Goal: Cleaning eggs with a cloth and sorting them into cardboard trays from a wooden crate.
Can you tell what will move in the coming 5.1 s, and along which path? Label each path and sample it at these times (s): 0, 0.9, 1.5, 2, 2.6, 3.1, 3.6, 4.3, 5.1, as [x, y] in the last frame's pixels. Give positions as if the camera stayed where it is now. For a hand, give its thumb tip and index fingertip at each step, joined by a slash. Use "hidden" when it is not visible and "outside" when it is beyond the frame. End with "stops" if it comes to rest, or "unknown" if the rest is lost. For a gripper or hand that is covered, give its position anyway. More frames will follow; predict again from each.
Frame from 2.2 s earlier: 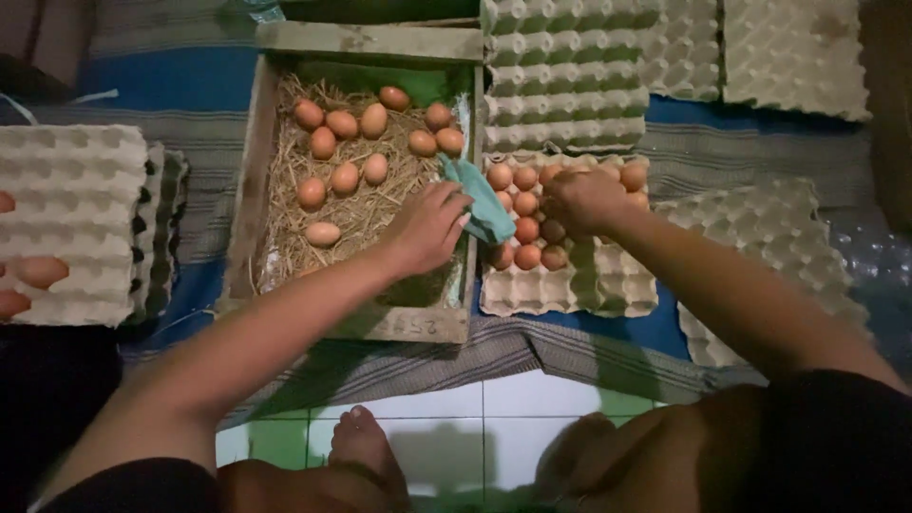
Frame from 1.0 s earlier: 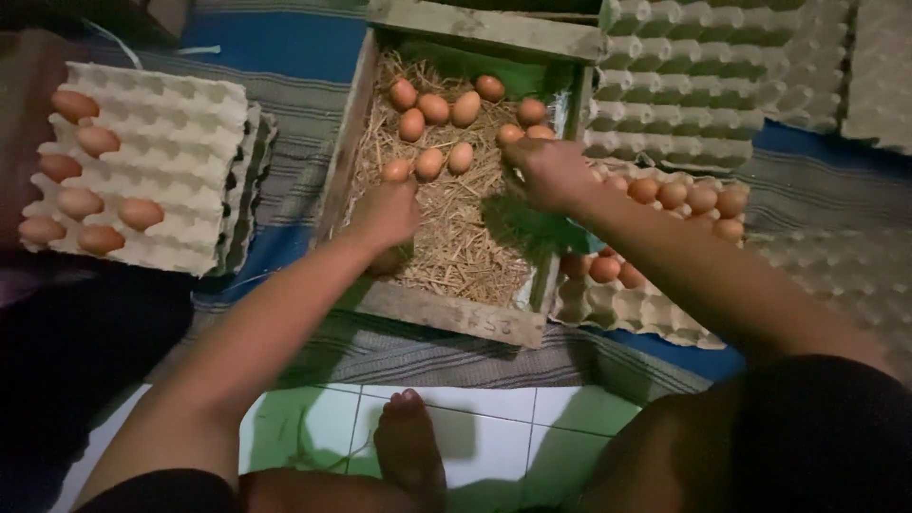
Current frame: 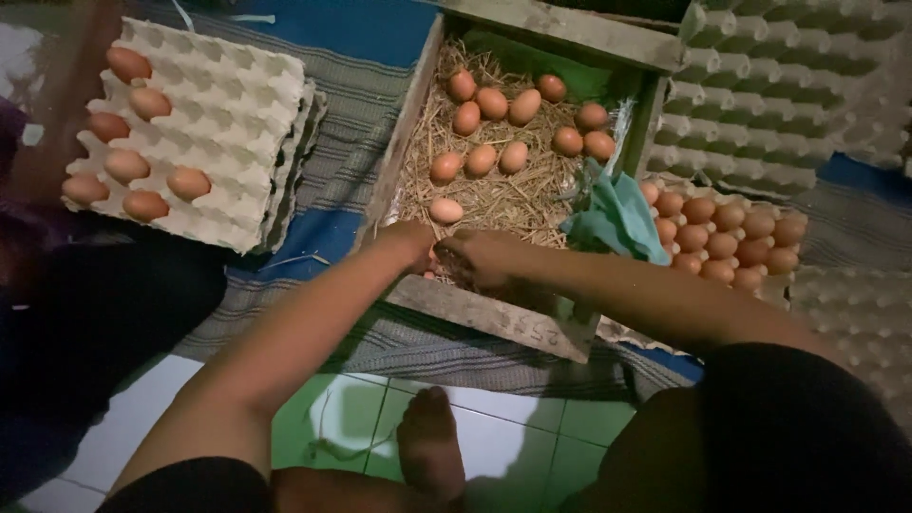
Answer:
teal cloth: [617, 218] [617, 218] [635, 232] [649, 236] [698, 209] [707, 197] [715, 202] [708, 211] [710, 211]
cracked brown egg: hidden [470, 214] [572, 219] [615, 214] [671, 194] [650, 169] [658, 191] [658, 196] [671, 213]
left hand: [429, 265]/[419, 261] [478, 222]/[462, 212] [586, 197]/[572, 229] [633, 200]/[609, 227] [709, 221]/[678, 172] [679, 168]/[658, 149] [671, 186]/[677, 169] [681, 200]/[673, 167] [694, 218]/[683, 185]
right hand: [461, 274]/[443, 247] [535, 243]/[528, 220] [619, 254]/[648, 213] [675, 220]/[675, 212] [739, 156]/[730, 149] [736, 172]/[721, 197] [720, 195]/[717, 139] [721, 189]/[716, 136] [747, 148]/[722, 156]

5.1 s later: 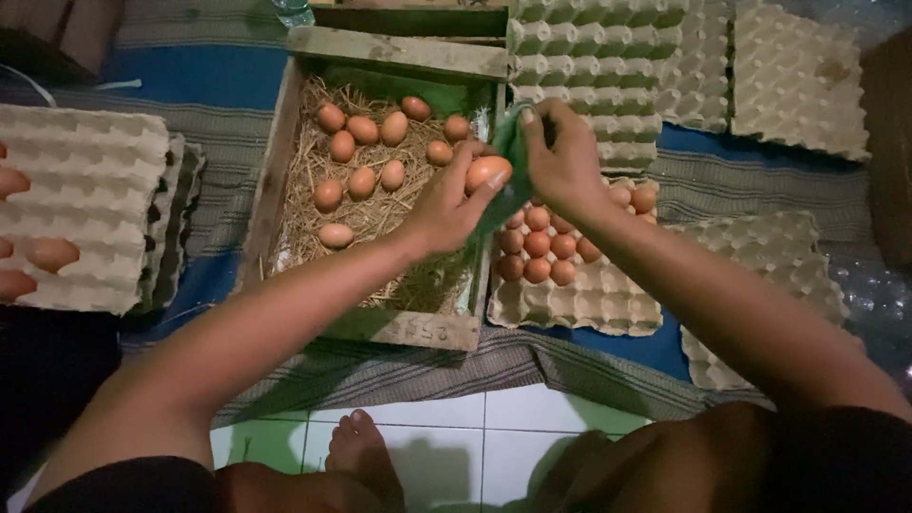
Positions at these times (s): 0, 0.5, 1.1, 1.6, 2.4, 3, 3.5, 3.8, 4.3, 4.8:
teal cloth: [510, 164] [477, 184] [493, 181] [496, 196] [500, 195] [502, 199] [496, 196] [507, 212] [497, 216] [498, 202]
cracked brown egg: [487, 174] hidden hidden [472, 153] [483, 160] [490, 165] [496, 163] [500, 162] [499, 165] [476, 158]
left hand: [500, 172]/[495, 151] [481, 134]/[476, 130] [501, 147]/[473, 131] [465, 129]/[472, 154] [493, 138]/[499, 138] [480, 147]/[491, 178] [491, 141]/[495, 147] [501, 154]/[503, 152] [500, 141]/[502, 140] [473, 135]/[486, 133]
right hand: [535, 112]/[526, 124] [508, 162]/[483, 136] [505, 155]/[494, 141] [512, 162]/[500, 124] [493, 190]/[504, 143] [490, 197]/[495, 141] [487, 190]/[493, 147] [526, 147]/[515, 146] [527, 161]/[508, 140] [537, 154]/[514, 122]

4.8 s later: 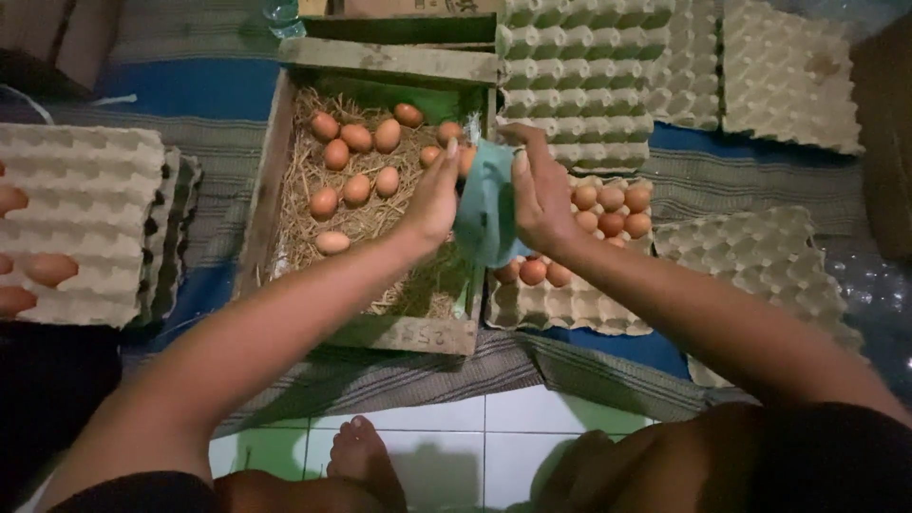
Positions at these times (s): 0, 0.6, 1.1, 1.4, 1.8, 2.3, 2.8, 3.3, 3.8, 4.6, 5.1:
teal cloth: [489, 204] [490, 217] [498, 218] [508, 215] [507, 198] [430, 270] [433, 278] stops
cracked brown egg: [466, 161] [468, 164] [440, 159] [409, 181] [407, 180] [396, 180] [391, 174] [391, 165] [391, 161] [400, 162] [407, 160]
left hand: [462, 138]/[476, 136] [428, 141]/[460, 166] [406, 141]/[420, 161] [385, 167]/[400, 172] [381, 161]/[404, 176] [373, 163]/[387, 176] [359, 150]/[379, 179] [366, 138]/[386, 164] [380, 137]/[391, 163] [372, 132]/[391, 169] [381, 134]/[392, 163]
right hand: [526, 155]/[503, 124] [529, 154]/[524, 182] [524, 157]/[524, 187] [537, 156]/[544, 181] [524, 143]/[537, 155] [451, 295]/[452, 280] [466, 281]/[464, 272] [471, 279]/[475, 270] [475, 273]/[480, 268] stops

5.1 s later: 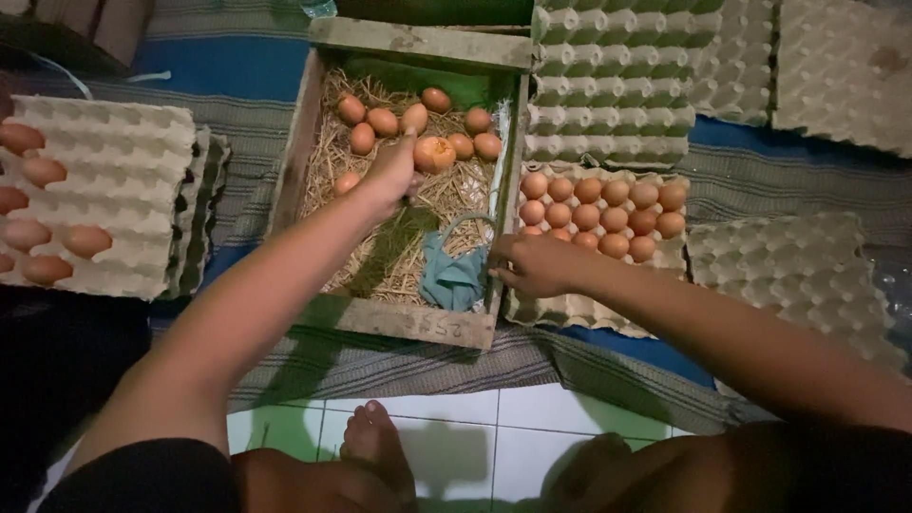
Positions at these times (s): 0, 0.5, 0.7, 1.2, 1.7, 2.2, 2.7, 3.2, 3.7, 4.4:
cracked brown egg: [433, 154] [437, 153] [437, 153] [439, 152] [440, 153] [446, 154] [460, 162] stops
left hand: [408, 126]/[418, 156] [412, 124]/[419, 155] [410, 125]/[418, 155] [414, 123]/[421, 153] [417, 127]/[421, 153] [424, 130]/[431, 153] [442, 135]/[446, 161] [451, 122]/[459, 155] [441, 143]/[452, 174] [424, 178]/[430, 199]
right hand: [495, 269]/[495, 267] [492, 272]/[495, 269] [490, 273]/[496, 271] [493, 271]/[493, 268] [494, 274]/[497, 271] [497, 258]/[501, 251] [485, 200]/[504, 128] [465, 193]/[481, 115] [460, 187]/[472, 123] [460, 179]/[477, 117]

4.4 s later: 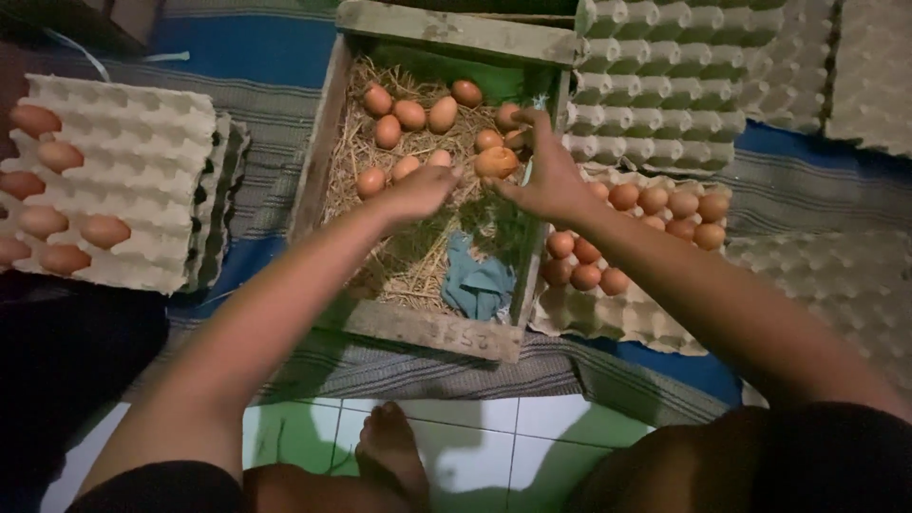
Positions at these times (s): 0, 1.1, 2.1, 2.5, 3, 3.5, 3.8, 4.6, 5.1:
cracked brown egg: [496, 164] [428, 97] [408, 74] [396, 62] [389, 65] [386, 71] [388, 76] stops
left hand: [451, 175]/[454, 195] [442, 228]/[459, 200] [434, 213]/[450, 197] [433, 226]/[449, 194] [435, 215]/[451, 191] [429, 218]/[442, 198] [436, 216]/[430, 215] [439, 259]/[437, 237] [434, 249]/[440, 219]
right hand: [490, 179]/[513, 114] [438, 128]/[454, 64] [413, 100]/[435, 45] [396, 71]/[431, 28] [396, 83]/[418, 38] [398, 88]/[416, 44] [392, 93]/[422, 51] [471, 193]/[474, 175] [486, 190]/[488, 181]

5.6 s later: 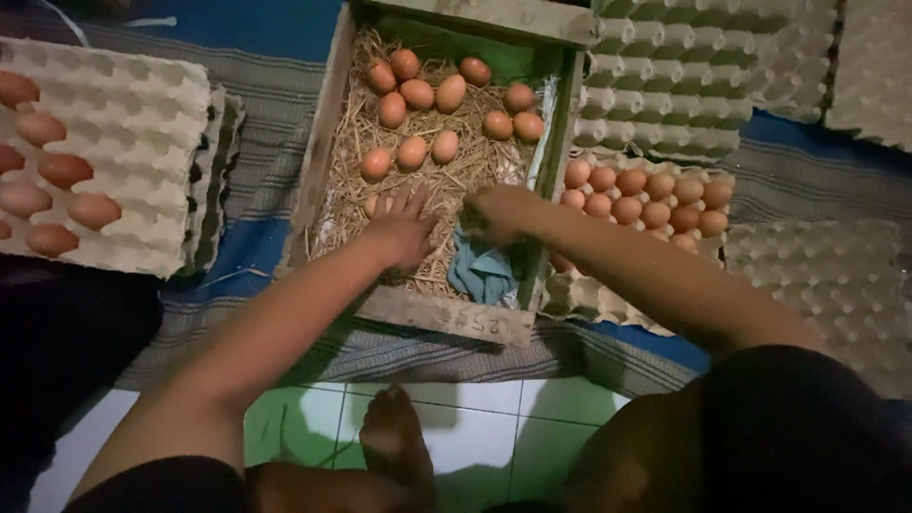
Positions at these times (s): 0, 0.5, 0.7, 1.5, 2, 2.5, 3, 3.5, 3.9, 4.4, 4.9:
left hand: [427, 243]/[433, 220] [427, 233]/[423, 217] [436, 244]/[436, 230] [454, 212]/[450, 202] [448, 220]/[448, 203] [440, 224]/[437, 202] [432, 227]/[437, 200] [431, 227]/[437, 200] [452, 206]/[448, 185] [459, 216]/[453, 179] [440, 210]/[443, 180]
right hand: [475, 236]/[472, 208] [474, 202]/[482, 186] [493, 180]/[498, 179] [462, 191]/[482, 183] [505, 172]/[502, 182] [493, 153]/[489, 165] [490, 170]/[493, 174] [493, 167]/[510, 161] [489, 172]/[505, 172] [503, 160]/[500, 172] [495, 168]/[498, 175]

